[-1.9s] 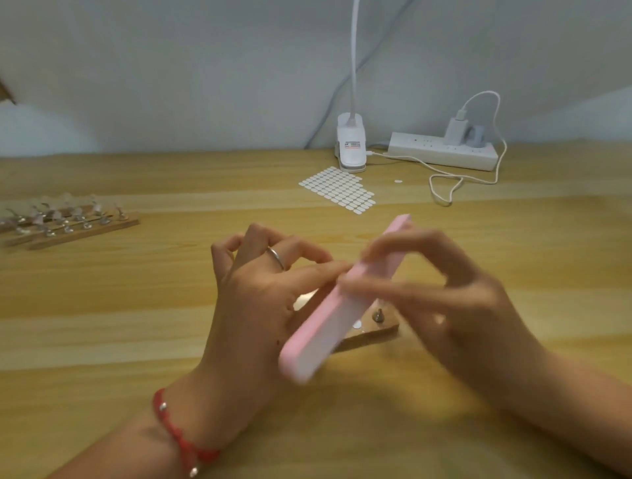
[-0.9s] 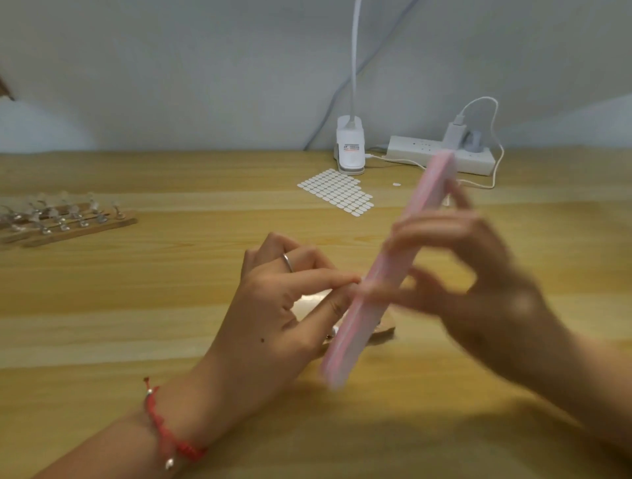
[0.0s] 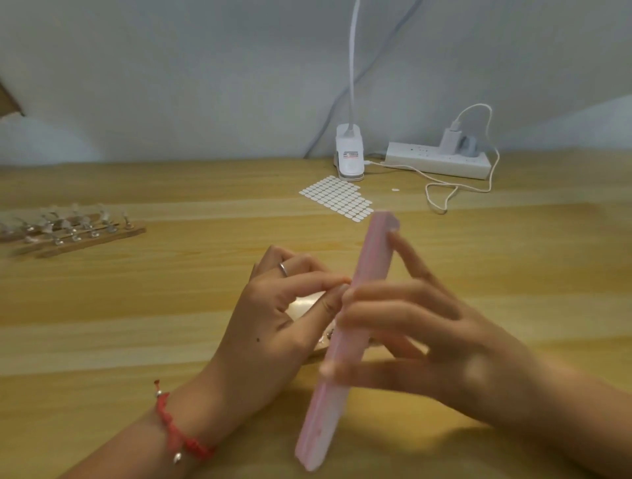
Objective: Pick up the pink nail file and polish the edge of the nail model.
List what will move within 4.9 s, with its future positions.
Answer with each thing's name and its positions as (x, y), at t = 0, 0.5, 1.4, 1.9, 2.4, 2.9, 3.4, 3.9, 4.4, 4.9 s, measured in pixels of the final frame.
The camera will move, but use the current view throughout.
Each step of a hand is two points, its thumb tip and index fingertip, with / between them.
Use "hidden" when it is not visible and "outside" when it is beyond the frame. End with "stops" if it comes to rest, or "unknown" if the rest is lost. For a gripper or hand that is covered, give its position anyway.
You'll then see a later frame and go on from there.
pink nail file: (350, 338) (367, 295) (374, 285) (413, 233) (381, 269) (344, 348) (364, 307) (374, 279) (373, 270) (343, 342)
left hand: (356, 287)/(372, 283) (355, 290)/(374, 284) (369, 302)/(362, 274) (366, 296)/(371, 268) (363, 305)/(363, 276) (363, 303)/(364, 279) (364, 303)/(366, 277) (370, 293)/(368, 264) (354, 280)/(330, 260) (347, 283)/(332, 268)
right hand: (355, 321)/(324, 321) (381, 278)/(349, 275) (389, 278)/(352, 273) (422, 233)/(394, 222) (396, 261)/(360, 248) (346, 340)/(311, 338) (382, 280)/(353, 263) (392, 270)/(362, 263) (403, 263)/(373, 242) (369, 315)/(334, 319)

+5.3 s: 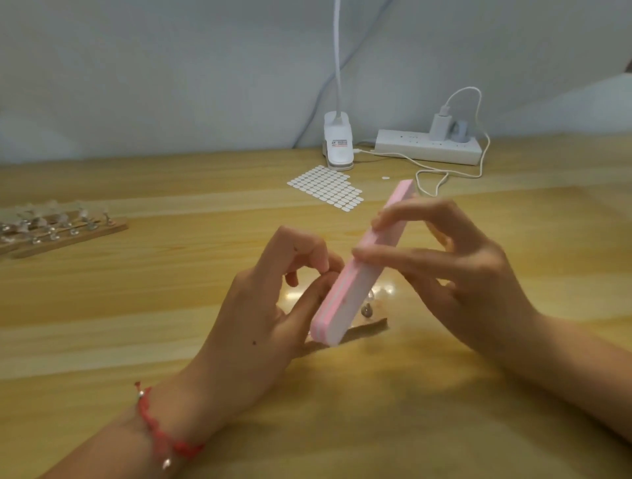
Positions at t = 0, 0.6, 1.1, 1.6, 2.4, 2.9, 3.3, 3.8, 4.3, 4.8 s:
pink nail file: (363, 262) (361, 263) (437, 183) (435, 244) (435, 244) (429, 241) (426, 248) (405, 235) (344, 277) (342, 290)
nail tip on metal stand: hidden hidden (346, 268) (347, 282) (353, 305) (349, 310) stops
nail tip on metal stand: (368, 305) (368, 305) (368, 305) (368, 305) (368, 305) (368, 305) (376, 309) (333, 264) hidden hidden
left hand: (342, 284)/(327, 269) (337, 300)/(334, 280) (343, 271)/(297, 248) (349, 291)/(314, 261) (367, 317)/(345, 268) (384, 310)/(363, 291) (382, 320)/(369, 314) (339, 275)/(342, 262) (318, 266)/(339, 252) (340, 286)/(349, 256)
right hand: (390, 250)/(357, 237) (390, 254)/(358, 234) (448, 197)/(444, 151) (418, 244)/(401, 207) (410, 253)/(386, 213) (414, 249)/(396, 226) (410, 252)/(391, 232) (411, 242)/(384, 215) (383, 276)/(333, 263) (378, 278)/(327, 280)

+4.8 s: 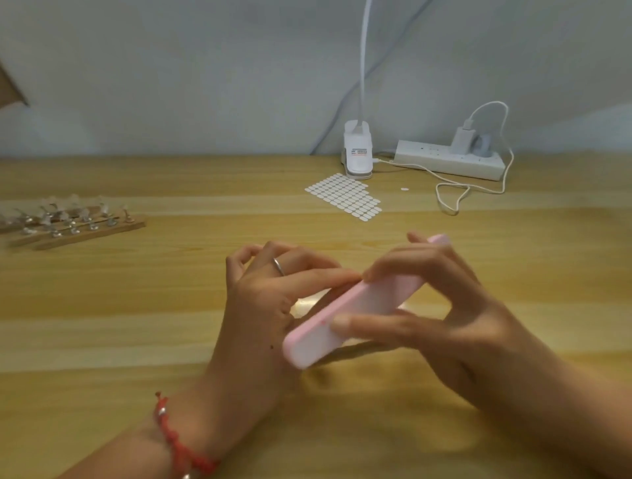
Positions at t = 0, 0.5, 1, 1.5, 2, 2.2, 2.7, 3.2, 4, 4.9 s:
pink nail file: (363, 303) (372, 303) (383, 281) (391, 271) (418, 254) (435, 244) (407, 267) (371, 316) (352, 354) (427, 252)
left hand: (363, 300)/(374, 269) (360, 297)/(379, 278) (360, 297)/(378, 288) (359, 292)/(377, 290) (356, 290)/(370, 287) (363, 307)/(379, 311) (358, 300)/(378, 313) (359, 303)/(379, 319) (364, 308)/(381, 322) (359, 300)/(379, 279)
right hand: (401, 293)/(349, 293) (411, 294)/(359, 302) (414, 281)/(372, 274) (414, 276)/(376, 261) (429, 260)/(402, 239) (431, 261)/(391, 261) (396, 293)/(371, 291) (379, 319)/(350, 328) (369, 350)/(335, 335) (431, 265)/(397, 263)

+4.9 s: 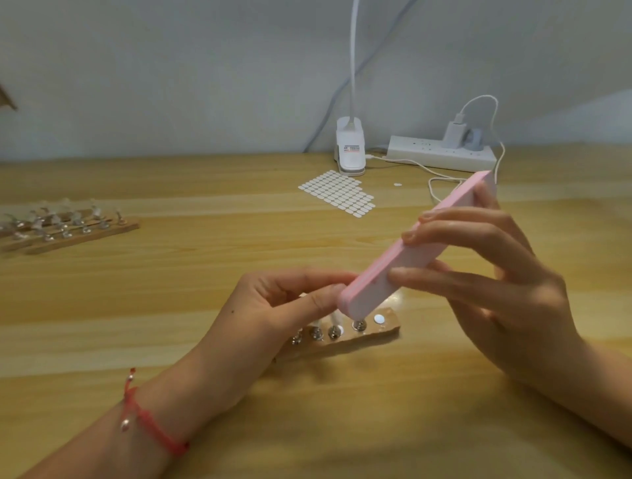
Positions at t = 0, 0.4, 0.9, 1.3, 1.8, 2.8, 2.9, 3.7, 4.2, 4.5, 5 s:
pink nail file: (417, 246) (405, 254) (416, 230) (360, 305) (366, 300) (405, 244) (358, 308) (455, 248) stops
nail tip on metal stand: hidden hidden hidden hidden hidden hidden hidden (371, 287) (384, 309) (382, 315) hidden
left hand: (350, 295)/(370, 274) (347, 290)/(365, 277) (354, 285)/(362, 269) (357, 285)/(363, 269) (349, 283)/(369, 269) (358, 286)/(373, 273) (365, 293)/(379, 281) (367, 286)/(341, 264) (293, 243)/(282, 246) (294, 252)/(286, 250) unknown
right hand: (422, 259)/(388, 257) (398, 273)/(362, 275) (413, 248)/(387, 238) (366, 304)/(342, 311) (375, 297)/(349, 305) (412, 252)/(383, 253) (369, 305)/(337, 311) (376, 306)/(370, 268) (400, 310)/(380, 291) (387, 350)/(354, 268) unknown

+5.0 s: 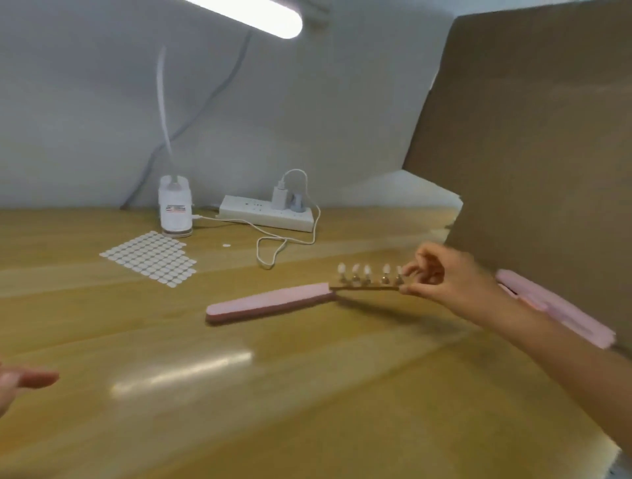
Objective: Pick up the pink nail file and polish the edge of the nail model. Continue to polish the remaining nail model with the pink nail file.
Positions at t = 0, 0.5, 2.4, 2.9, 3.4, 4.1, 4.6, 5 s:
pink nail file: (276, 300) (276, 300) hidden hidden hidden (264, 316) (265, 318) (267, 311)
wooden nail tip holder: outside outside outside hidden hidden (113, 454) outside outside
nail tip on metal stand: hidden hidden hidden hidden hidden (73, 399) outside outside

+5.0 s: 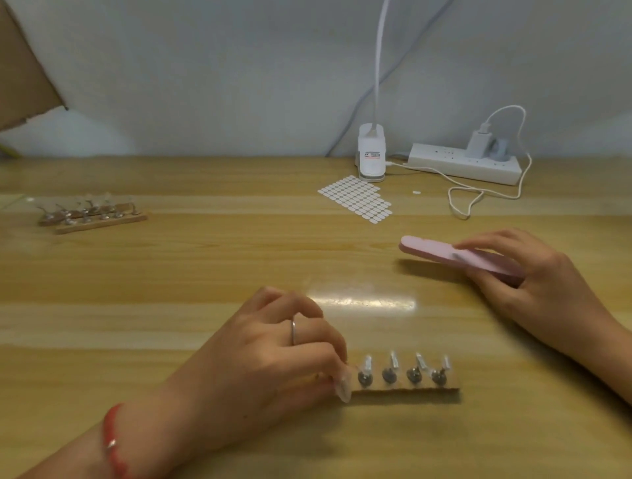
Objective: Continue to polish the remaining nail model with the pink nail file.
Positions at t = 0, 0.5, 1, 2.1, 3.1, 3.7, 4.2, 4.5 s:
pink nail file: (468, 260) (425, 268) (403, 283) (411, 263) (418, 264) (389, 293) (396, 282) (386, 297)
nail tip on metal stand: (343, 385) (365, 287) hidden (377, 285) hidden hidden hidden (374, 281)
left hand: (351, 375)/(342, 380) (377, 290)/(381, 274) (378, 301)/(386, 275) (381, 289)/(379, 251) (378, 286)/(389, 273) (385, 298)/(389, 275) (387, 299)/(393, 291) (383, 296)/(384, 264)
right hand: (468, 271)/(454, 250) (454, 273)/(424, 251) (424, 293)/(383, 285) (431, 284)/(390, 258) (437, 274)/(404, 259) (419, 293)/(381, 291) (427, 286)/(391, 272) (417, 300)/(377, 295)

